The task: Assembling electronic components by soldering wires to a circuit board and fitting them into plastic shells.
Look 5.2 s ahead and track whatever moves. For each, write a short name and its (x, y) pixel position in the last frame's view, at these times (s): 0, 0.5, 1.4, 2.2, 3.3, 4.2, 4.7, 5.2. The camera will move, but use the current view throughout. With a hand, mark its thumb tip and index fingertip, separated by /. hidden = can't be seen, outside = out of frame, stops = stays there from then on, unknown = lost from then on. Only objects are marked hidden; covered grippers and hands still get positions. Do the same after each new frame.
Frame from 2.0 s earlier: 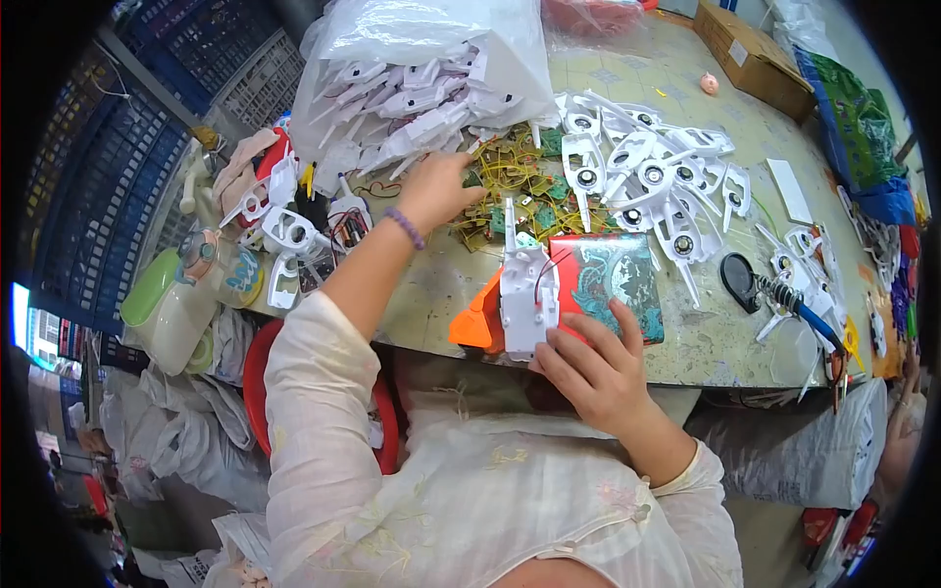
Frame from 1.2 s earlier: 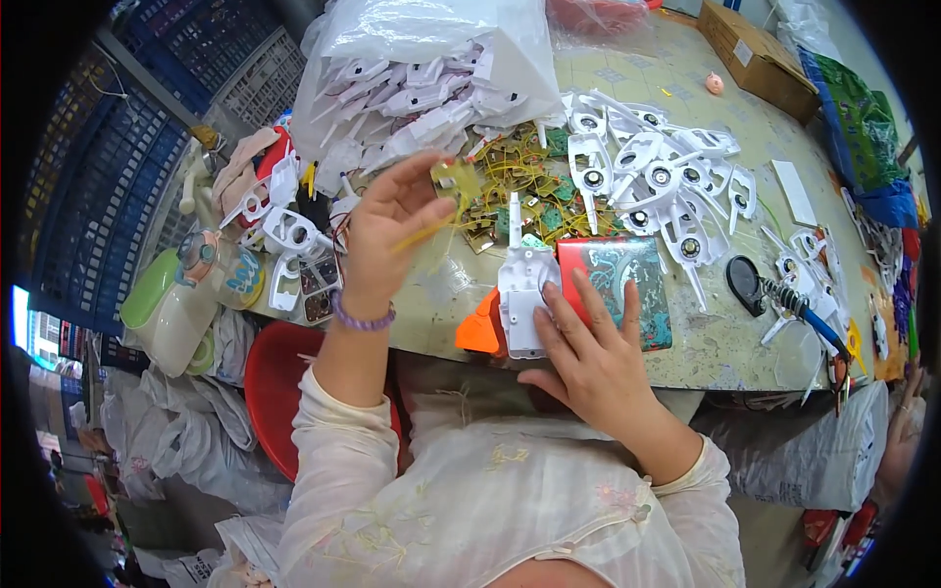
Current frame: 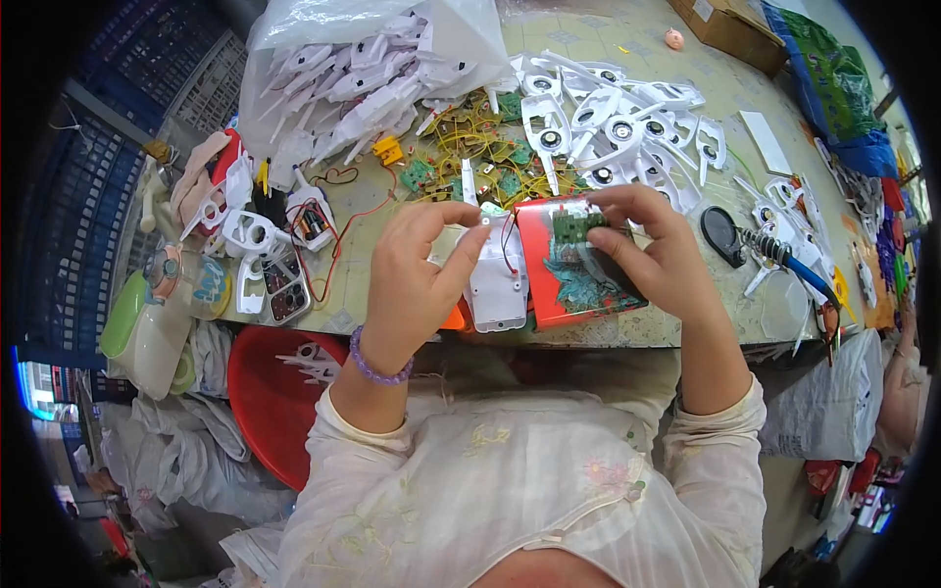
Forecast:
green circuit board with yellow wires: (578, 228) (562, 249) (569, 247) (569, 247) (570, 248) hidden hidden hidden
blue and black soldering iron: (779, 254) (779, 254) (779, 254) (779, 254) (788, 260) (681, 349) (664, 339) (658, 339)
left hand: (477, 233)/(469, 210) (531, 258)/(527, 236) (539, 293)/(538, 282) (538, 295)/(540, 282) (540, 283)/(545, 276) unknown
right hand: (595, 242)/(594, 207) (581, 256)/(586, 233) (579, 282)/(587, 269) (574, 298)/(576, 288) (801, 275)/(811, 282) (741, 419)/(733, 376) (717, 408)/(708, 365) (709, 416)/(703, 370)

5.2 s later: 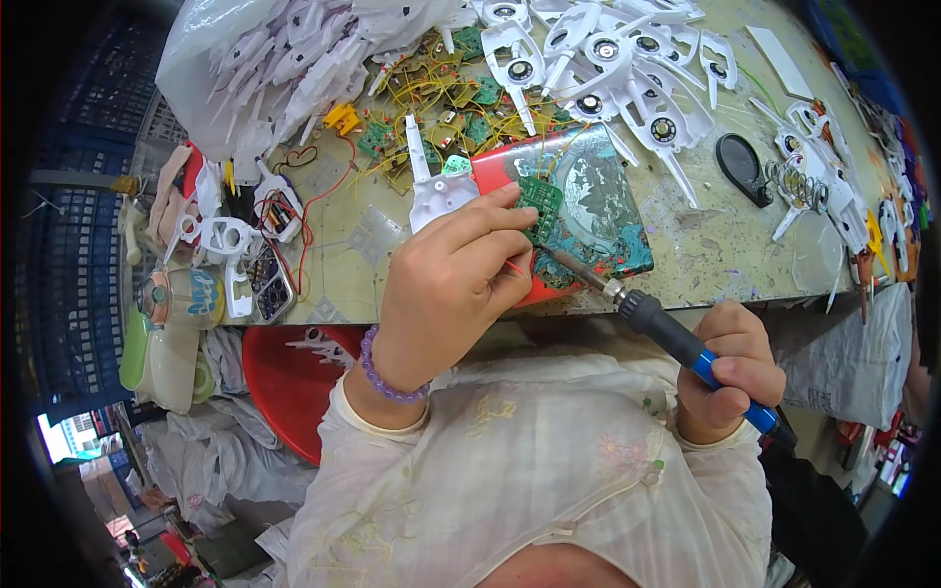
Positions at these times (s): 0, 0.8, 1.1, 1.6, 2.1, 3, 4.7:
green circuit board with yellow wires: hidden hidden (537, 210) (528, 197) (524, 196) (532, 194) (531, 191)
blue and black soldering iron: (662, 326) (658, 342) (712, 291) (647, 113) (527, 106) (696, 286) (672, 285)
right hand: (724, 425)/(722, 360) (698, 436)/(707, 382) (770, 392)/(766, 331) (648, 213)/(650, 162) (570, 202)/(531, 172) (762, 335)/(738, 301) (740, 347)/(720, 314)

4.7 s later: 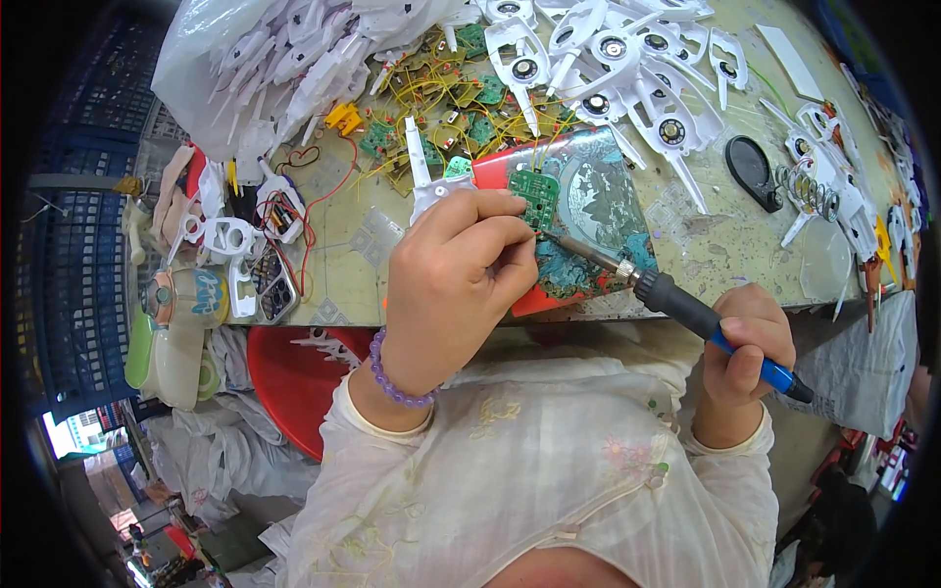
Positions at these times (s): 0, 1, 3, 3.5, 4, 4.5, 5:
blue and black soldering iron: (676, 303) (677, 305) hidden hidden (694, 306) (888, 300) (841, 213)

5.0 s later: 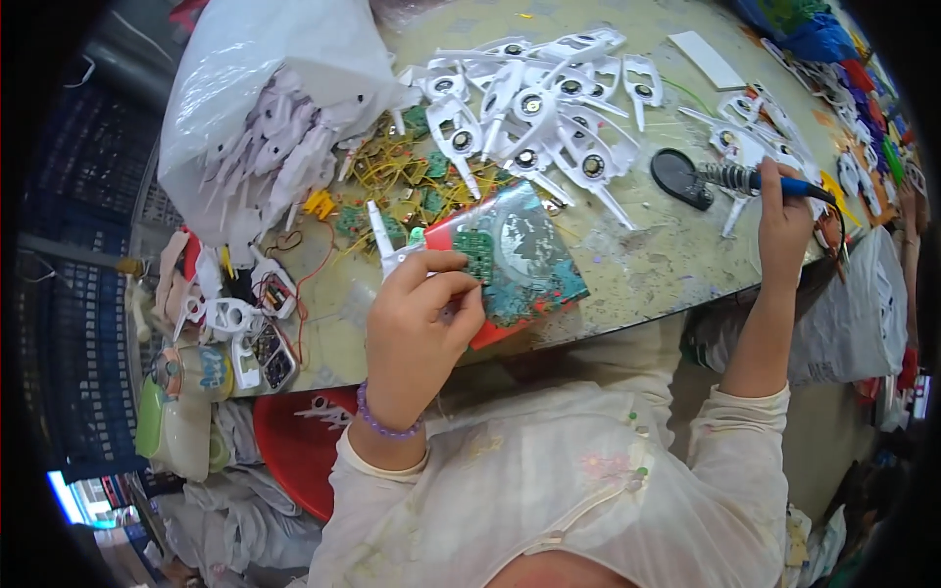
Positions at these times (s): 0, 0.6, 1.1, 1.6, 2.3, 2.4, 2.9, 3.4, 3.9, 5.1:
green circuit board with yellow wires: (472, 256) (475, 250) (463, 267) (395, 273) (405, 261) (404, 259) hidden hidden hidden hidden
white front shell with speaker: (590, 162) (590, 162) (590, 162) (590, 162) (590, 162) (585, 158) (582, 74) (534, 146) (556, 250) (477, 245)
left hand: (472, 292)/(467, 282) (496, 247)/(460, 219) (478, 269)/(462, 233) (387, 288)/(383, 263) (410, 277)/(407, 273) (417, 277)/(410, 269) (406, 280)/(398, 278) (392, 279)/(382, 274) (409, 290)/(402, 282) (442, 293)/(434, 284)
right hand: (767, 162)/(760, 170) (624, 265)/(631, 251) (481, 209)/(482, 172) (446, 249)/(422, 235) (621, 209)/(640, 204) (617, 205)/(632, 203) (657, 149)/(661, 133) (662, 138)/(646, 128) (512, 138)/(500, 130) (459, 289)/(463, 273)

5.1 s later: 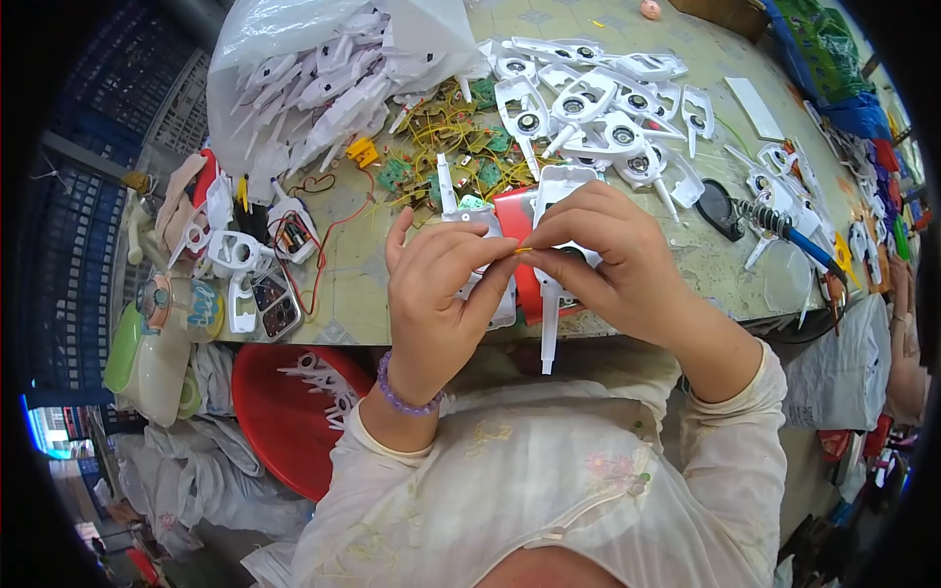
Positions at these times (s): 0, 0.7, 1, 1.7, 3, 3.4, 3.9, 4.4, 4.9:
blue and black soldering iron: (784, 229) (784, 229) (784, 229) (784, 229) (671, 293) (655, 286) (652, 280) (676, 293) (723, 272)
white front shell with speaker: (563, 220) (562, 242) (557, 234) (567, 243) (561, 236) stops
left hand: (506, 262)/(505, 251) (525, 271)/(525, 259) (530, 272)/(535, 257) (537, 282)/(542, 275) (544, 270)/(547, 262) (546, 272)/(550, 260) (546, 273)/(550, 262) (548, 270)/(552, 261) (532, 266)/(550, 251)
right hand: (535, 260)/(543, 245) (579, 258)/(579, 228) (563, 275)/(564, 257) (796, 264)/(811, 267) (794, 373)/(771, 331) (786, 361)/(764, 324) (783, 367)/(761, 327) (784, 366)/(764, 334) (801, 343)/(776, 313)

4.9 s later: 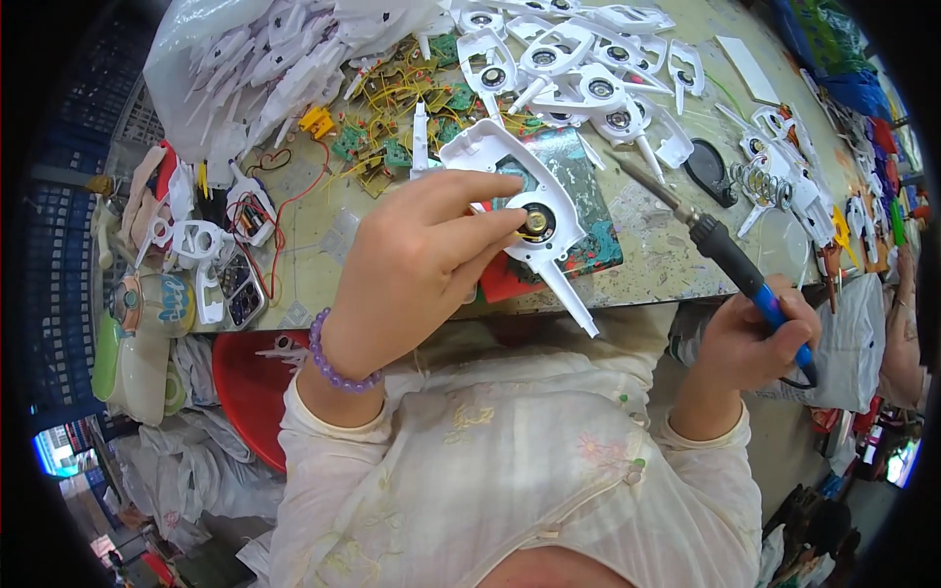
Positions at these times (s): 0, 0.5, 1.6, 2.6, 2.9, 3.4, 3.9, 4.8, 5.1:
blue and black soldering iron: (726, 254) (691, 238) (710, 247) (684, 213) (683, 214) (682, 213) (680, 213) (688, 225) (657, 242)
left hand: (496, 237)/(515, 219) (429, 239)/(428, 231) (465, 246)/(480, 235) (496, 262)/(505, 250) (500, 262)/(506, 248) (503, 265)/(509, 254) (529, 260)/(531, 247) (535, 253)/(532, 243) (526, 256)/(524, 243)
right hand: (805, 335)/(779, 297) (699, 302)/(708, 272) (732, 313)/(736, 287) (735, 270)/(723, 254) (731, 267)/(725, 245) (730, 266)/(722, 245) (728, 265)/(720, 244) (726, 309)/(726, 273) (683, 353)/(699, 298)

